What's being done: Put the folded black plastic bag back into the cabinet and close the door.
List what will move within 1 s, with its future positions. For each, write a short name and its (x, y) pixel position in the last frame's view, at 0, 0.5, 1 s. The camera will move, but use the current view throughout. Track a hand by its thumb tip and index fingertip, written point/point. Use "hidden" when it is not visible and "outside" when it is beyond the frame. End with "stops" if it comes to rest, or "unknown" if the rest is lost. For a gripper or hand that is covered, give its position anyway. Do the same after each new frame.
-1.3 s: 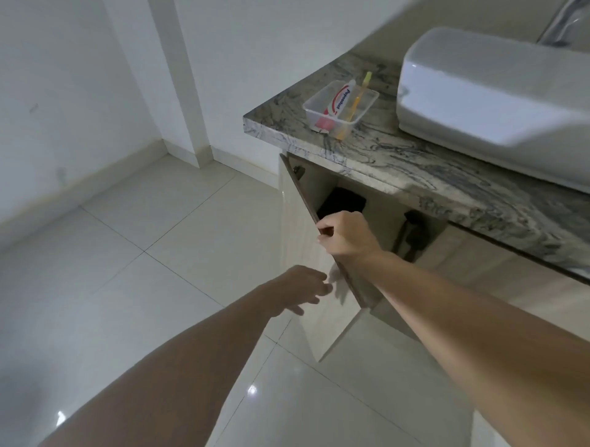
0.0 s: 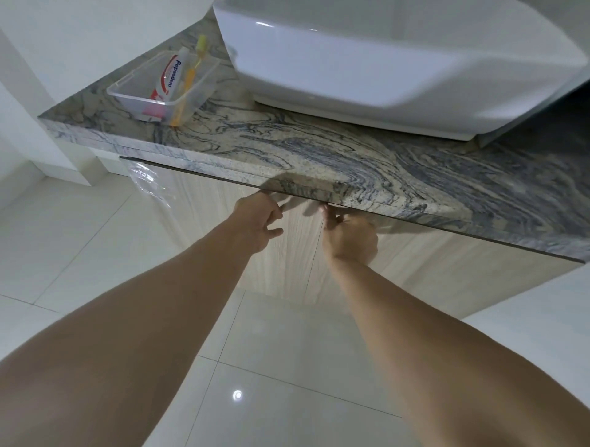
left hand: (277, 223)/(280, 197) (280, 253)/(286, 197) (283, 256)/(298, 204)
right hand: (325, 201)/(334, 226) (349, 250)/(352, 213) (353, 255)/(350, 211)

